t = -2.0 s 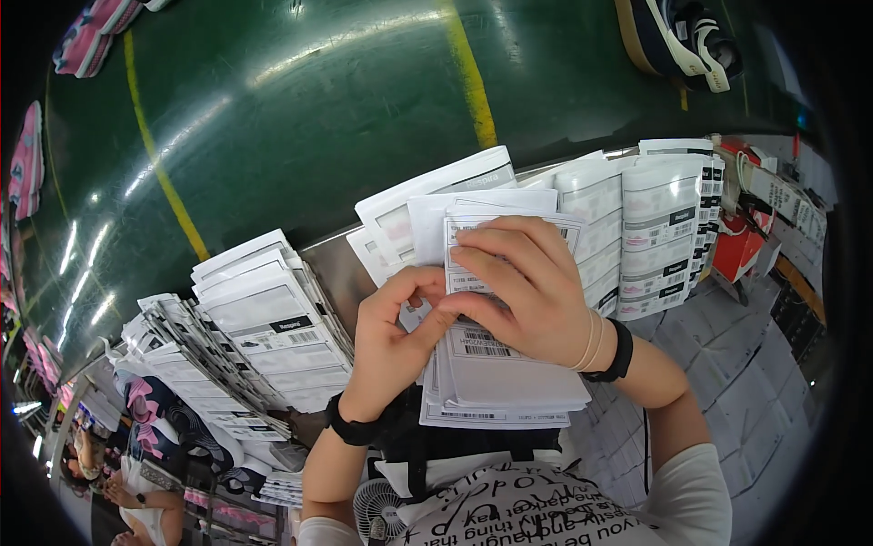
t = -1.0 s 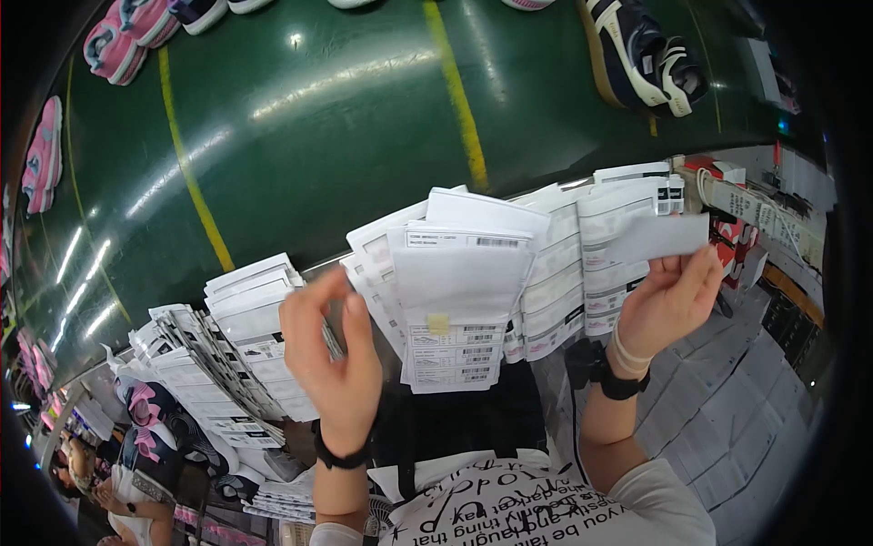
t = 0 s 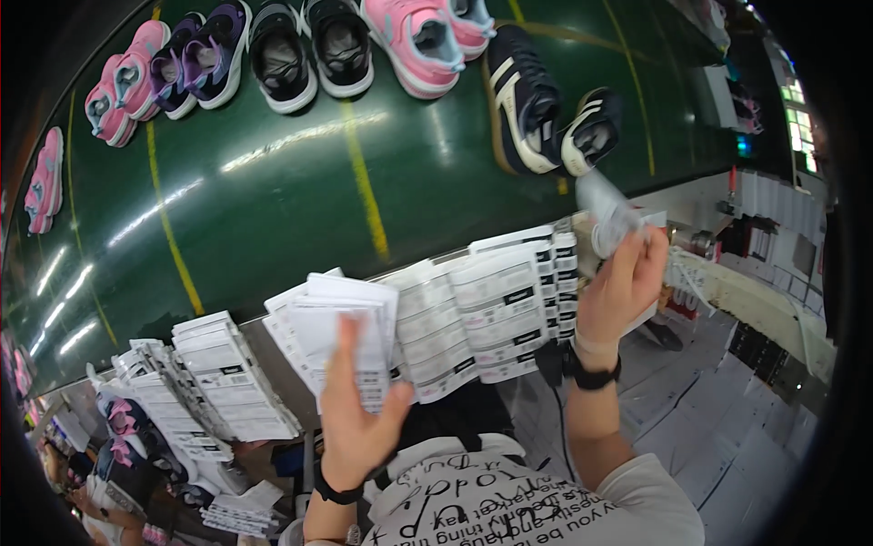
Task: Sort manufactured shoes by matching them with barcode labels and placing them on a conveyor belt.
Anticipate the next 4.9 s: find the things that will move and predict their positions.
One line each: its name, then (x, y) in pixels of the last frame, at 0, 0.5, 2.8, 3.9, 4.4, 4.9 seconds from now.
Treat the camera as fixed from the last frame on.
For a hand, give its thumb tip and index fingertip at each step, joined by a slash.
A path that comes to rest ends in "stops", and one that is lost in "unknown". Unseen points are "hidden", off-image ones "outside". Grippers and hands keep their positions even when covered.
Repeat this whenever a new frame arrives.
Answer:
white barcode label strip: (610, 207) (635, 107) (647, 115) stops
bundle of white barcode papers: (348, 334) (385, 287) (384, 440) hidden hidden hidden
pink sneaker: (413, 48) (413, 48) (413, 48) (484, 40) (254, 147) (257, 159)
pink sneaker: (468, 23) (468, 23) (468, 23) outside (309, 94) (293, 132)
pink sneaker: (109, 102) (109, 102) (109, 102) (168, 51) (91, 201) (95, 216)
pink sneaker: (140, 71) (140, 71) (140, 71) (215, 40) (120, 186) (117, 189)
left hand: (397, 386)/(355, 330) (386, 341)/(317, 334) (379, 470)/(372, 473) (216, 82)/(203, 78) (122, 242)/(105, 231) (270, 180)/(267, 156)
right hand: (628, 230)/(629, 221) (634, 107)/(653, 139) (471, 267)/(469, 249) (520, 47)/(526, 21) (297, 197)/(314, 158) (326, 156)/(321, 131)

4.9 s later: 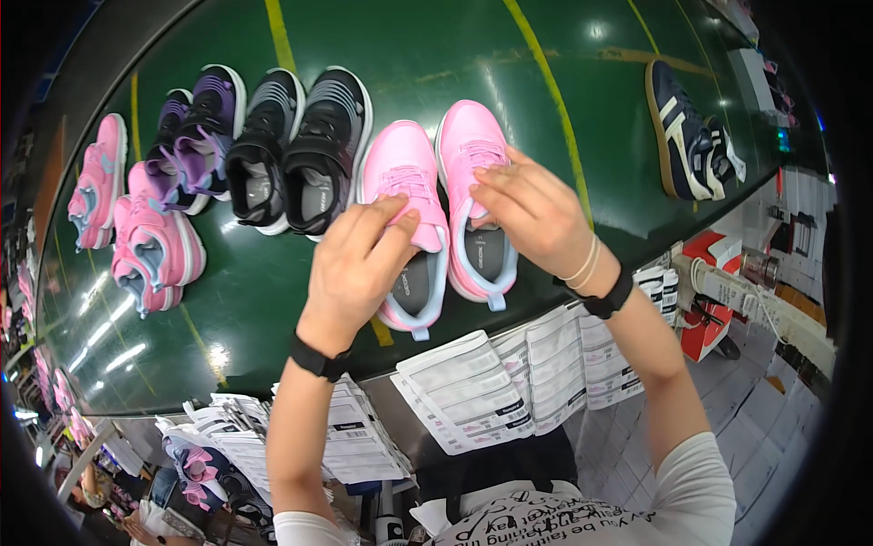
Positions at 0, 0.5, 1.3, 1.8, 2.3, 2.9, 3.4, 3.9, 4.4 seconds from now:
pink sneaker: (405, 225) (428, 352) (501, 471) (475, 403) (485, 429) (485, 416) (464, 200) (522, 201) (522, 201)
pink sneaker: (476, 202) (530, 311) (574, 473) (545, 395) (583, 404) (597, 403) (572, 223) (610, 200) (610, 200)
stack of shoe label sheets: (621, 341) (621, 341) (621, 341) (621, 341) (621, 341) (621, 341) (621, 341) (597, 341) (625, 349)
left hand: (409, 243)/(411, 216) (444, 277)/(435, 269) (494, 411)/(475, 397) (468, 407)/(443, 375) (454, 437)/(424, 391) (497, 401)/(480, 373) (449, 224)/(430, 184) (564, 337)/(546, 325) (613, 336)/(603, 322)
right hand: (483, 216)/(483, 188) (493, 258)/(498, 257) (535, 408)/(547, 378) (548, 388)/(548, 362) (608, 390)/(626, 334) (617, 448)/(610, 422) (598, 240)/(599, 207) (592, 359)/(595, 357) (595, 412)/(614, 398)

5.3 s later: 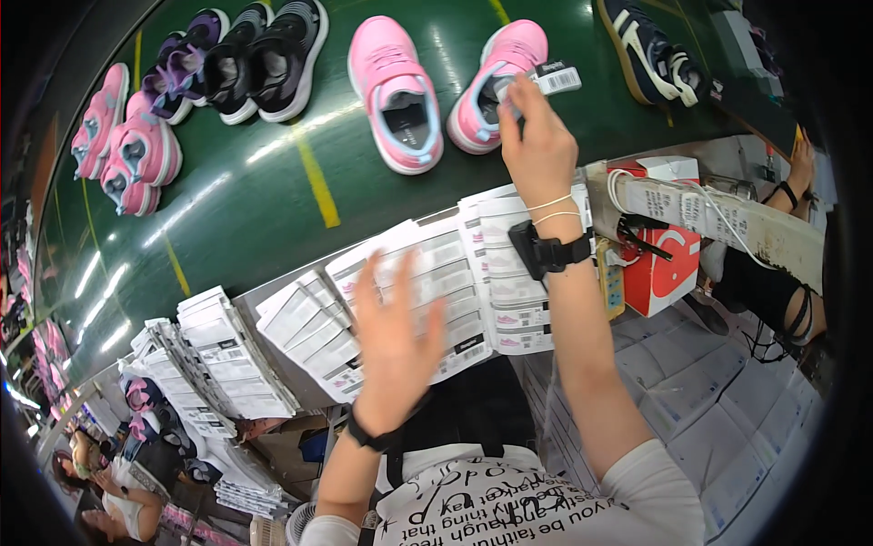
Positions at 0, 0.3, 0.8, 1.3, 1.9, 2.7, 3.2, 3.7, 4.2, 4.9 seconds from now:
stack of shoe label sheets: (522, 270) (522, 270) (520, 271) (517, 273) (507, 275) (499, 284) (663, 353) (663, 286) stops
stack of shoe label sheets: (439, 300) (411, 308) (413, 311) (413, 311) (413, 311) (413, 311) (413, 311) (413, 311) (413, 311) (369, 321)
left hand: (431, 302)/(402, 255) (307, 346)/(260, 341) (310, 344)/(270, 323) (495, 295)/(466, 269) (482, 290)/(467, 277) (468, 303)/(456, 285) (651, 374)/(632, 319) (645, 311)/(625, 312) (584, 359)/(580, 337) (304, 344)/(278, 343)
right hand: (516, 113)/(537, 84) (425, 278)/(436, 240) (527, 284)/(562, 258) (536, 292)/(583, 263) (518, 311)/(550, 257) (520, 339)/(545, 294) (664, 381)/(671, 344) (684, 286)/(686, 252) (711, 324)/(727, 302) (393, 332)/(422, 283)

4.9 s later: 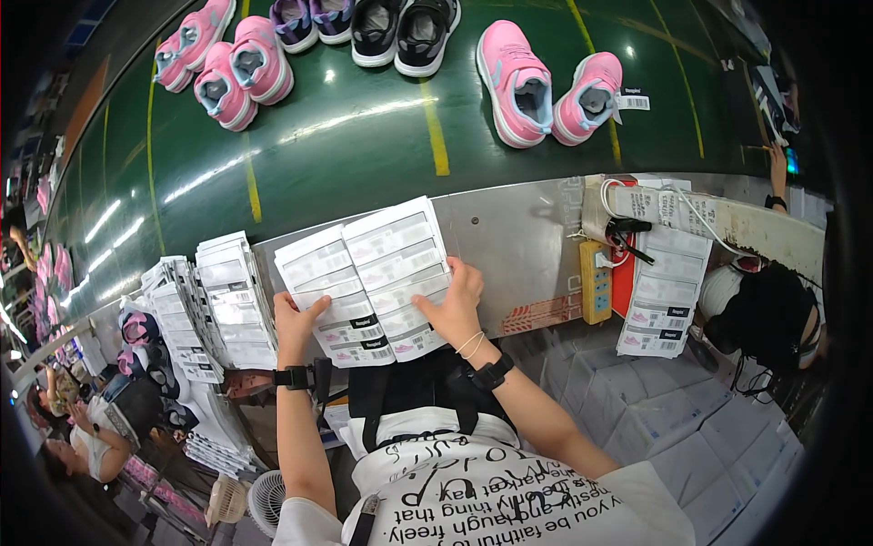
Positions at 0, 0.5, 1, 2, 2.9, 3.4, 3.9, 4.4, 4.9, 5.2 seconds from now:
black and purple sneaker: (293, 22) (293, 22) (293, 22) (318, 12) (259, 111) stops
black and purple sneaker: (334, 18) (334, 18) (334, 18) outside (312, 104) stops
black and grey sneaker: (378, 30) (378, 30) (378, 30) (378, 30) (369, 33) (345, 240) (321, 235) (328, 228) (349, 245) (349, 249)
black and grey sneaker: (427, 34) (427, 34) (427, 34) (427, 34) (410, 36) (385, 227) (338, 214) (345, 201) (384, 226) (379, 222)
stack of shoe label sheets: (402, 277) (490, 277) (532, 249) (482, 234) stops
stack of shoe label sheets: (331, 298) (383, 295) (449, 260) stops
left hand: (325, 298)/(296, 296) (370, 301)/(356, 276) (316, 225)/(282, 190) (229, 123)/(213, 103) (289, 188)/(270, 153) (356, 299)/(332, 248) (345, 232)/(335, 217) (340, 194)/(338, 194) (367, 295)/(357, 267) (336, 279)/(334, 222)
right hand: (416, 300)/(452, 259) (510, 285)/(508, 266) (510, 264)/(537, 218) (337, 57)/(341, 25) (393, 79)/(417, 56) (389, 326)/(393, 306) (387, 217)/(385, 201) (367, 178)/(375, 181) (409, 290)/(393, 268) (437, 260)/(400, 213)

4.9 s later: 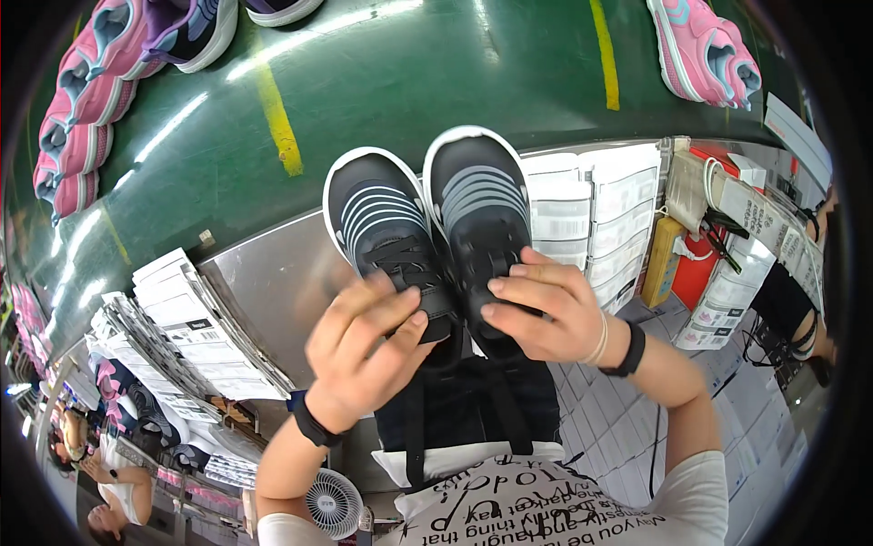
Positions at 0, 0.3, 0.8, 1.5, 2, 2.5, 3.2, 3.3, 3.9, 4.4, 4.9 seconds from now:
black and purple sneaker: (191, 31) (191, 31) (191, 31) (191, 31) (386, 267) (401, 311) (400, 324) (378, 282) (358, 254) (400, 19) (471, 15)
black and purple sneaker: (284, 11) (284, 11) (284, 11) (284, 11) (462, 238) (478, 251) (493, 255) (456, 231) (560, 200) outside outside
black and grey sneaker: (393, 248) (402, 268) (440, 270) outside stops
black and grey sneaker: (484, 235) (517, 262) (617, 251) (664, 17) stops
black and grey sneaker: (144, 442) (144, 442) (144, 442) (144, 442) (144, 442) (144, 442) (144, 442) (144, 442) (144, 442) (144, 442) (155, 407)
black and grey sneaker: (175, 475) (175, 475) (175, 475) (175, 475) (175, 475) (175, 475) (175, 475) (175, 475) (175, 475) (175, 475) (172, 453)
left hand: (431, 327)/(424, 302) (378, 311)/(362, 214) (539, 256)/(512, 124) outside (486, 388)/(467, 364) (427, 354)/(402, 330) (394, 290)/(376, 274) (413, 350)/(409, 322) (269, 320)/(292, 266) (396, 77)/(355, 10) (186, 416)/(177, 422)
right hand: (502, 317)/(490, 299) (556, 280)/(504, 202) (618, 288)/(632, 221) (657, 64)/(671, 36) (472, 374)/(500, 290) (484, 306)/(492, 282) (451, 220)/(470, 222) (483, 308)/(470, 290) (641, 251)/(582, 221) (579, 50)/(579, 5) (598, 148)/(616, 110)

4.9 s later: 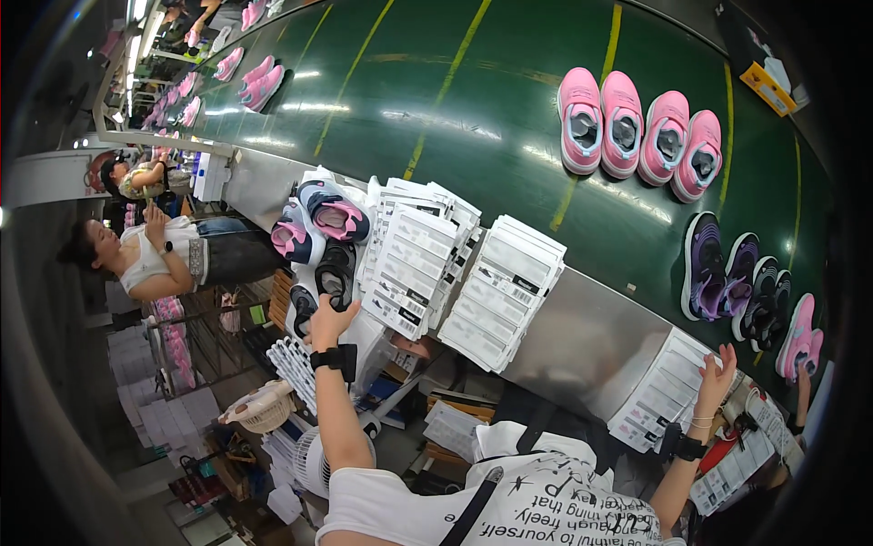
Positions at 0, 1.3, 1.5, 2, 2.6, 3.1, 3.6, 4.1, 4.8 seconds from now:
pink sneaker: (664, 136) (664, 136) (664, 136) (664, 136) (675, 145) (600, 304) (615, 322) (611, 328) (597, 343)
pink sneaker: (698, 156) (698, 156) (698, 156) (698, 156) (706, 152) (630, 331) (659, 330) (679, 333) (671, 349)
pink sneaker: (580, 120) (580, 120) (580, 120) (580, 120) (594, 126) (561, 129) stops
pink sneaker: (621, 124) (621, 124) (621, 124) (621, 124) (637, 130) (603, 151) stops
black and grey sneaker: (336, 273) (549, 100) stops
black and grey sneaker: (303, 311) (492, 98) (503, 113) stops
navy and pink sneaker: (336, 212) (336, 212) (336, 212) (325, 140) (437, 108) stops
navy and pink sneaker: (295, 235) (295, 235) (297, 219) (279, 126) (373, 104) stops
left hand: (357, 307)/(329, 301) (487, 133)/(470, 106) (336, 215)/(297, 221) (299, 151)/(287, 150) (638, 186)/(627, 166) (568, 366)/(586, 333) (597, 348)/(610, 332) (637, 290)/(626, 284) (579, 332)/(613, 305)
right hand: (715, 354)/(730, 343) (683, 334)/(701, 310) (668, 340)/(683, 316) (684, 237)/(704, 209) (661, 208)/(678, 196) (560, 401)/(579, 383) (623, 370)/(637, 355) (659, 317)/(656, 319) (649, 379)/(660, 341)

